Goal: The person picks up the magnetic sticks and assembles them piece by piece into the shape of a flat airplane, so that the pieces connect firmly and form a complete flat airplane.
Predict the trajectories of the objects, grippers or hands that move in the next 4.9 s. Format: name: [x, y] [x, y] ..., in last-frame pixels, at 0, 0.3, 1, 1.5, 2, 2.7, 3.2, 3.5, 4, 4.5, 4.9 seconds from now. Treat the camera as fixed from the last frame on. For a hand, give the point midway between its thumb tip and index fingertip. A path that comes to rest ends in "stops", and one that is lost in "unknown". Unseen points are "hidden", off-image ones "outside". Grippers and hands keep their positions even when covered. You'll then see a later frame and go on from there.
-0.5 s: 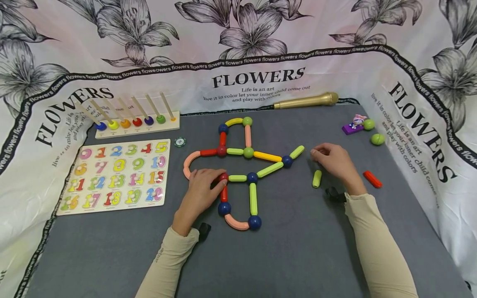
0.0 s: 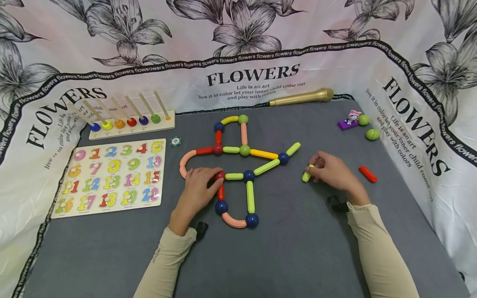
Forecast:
short light green magnetic stick: [308, 173] [299, 161] stops
green magnetic ball: [373, 134] [373, 134] [373, 134] [372, 134] [346, 140] [304, 140] [302, 145] stops
green magnetic ball: [364, 120] [364, 120] [364, 120] [364, 120] [364, 120] [364, 120] [364, 120] [364, 120] [364, 120] [362, 126] [356, 140]
right hand: [311, 168] [306, 160] [325, 149] [368, 131] [346, 138] [307, 138] [312, 134] [339, 126] [365, 116] [361, 127] [352, 140]

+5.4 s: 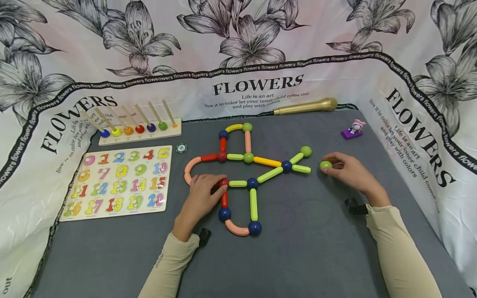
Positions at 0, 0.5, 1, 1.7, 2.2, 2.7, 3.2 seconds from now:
green magnetic ball: [326, 166] [315, 175] stops
short red magnetic stick: [372, 180] [372, 180] [372, 182] [370, 180] [355, 171] [321, 161] [311, 163]
right hand: [324, 163] [326, 166] [373, 182] [373, 183] [356, 175] [323, 160] [313, 164]

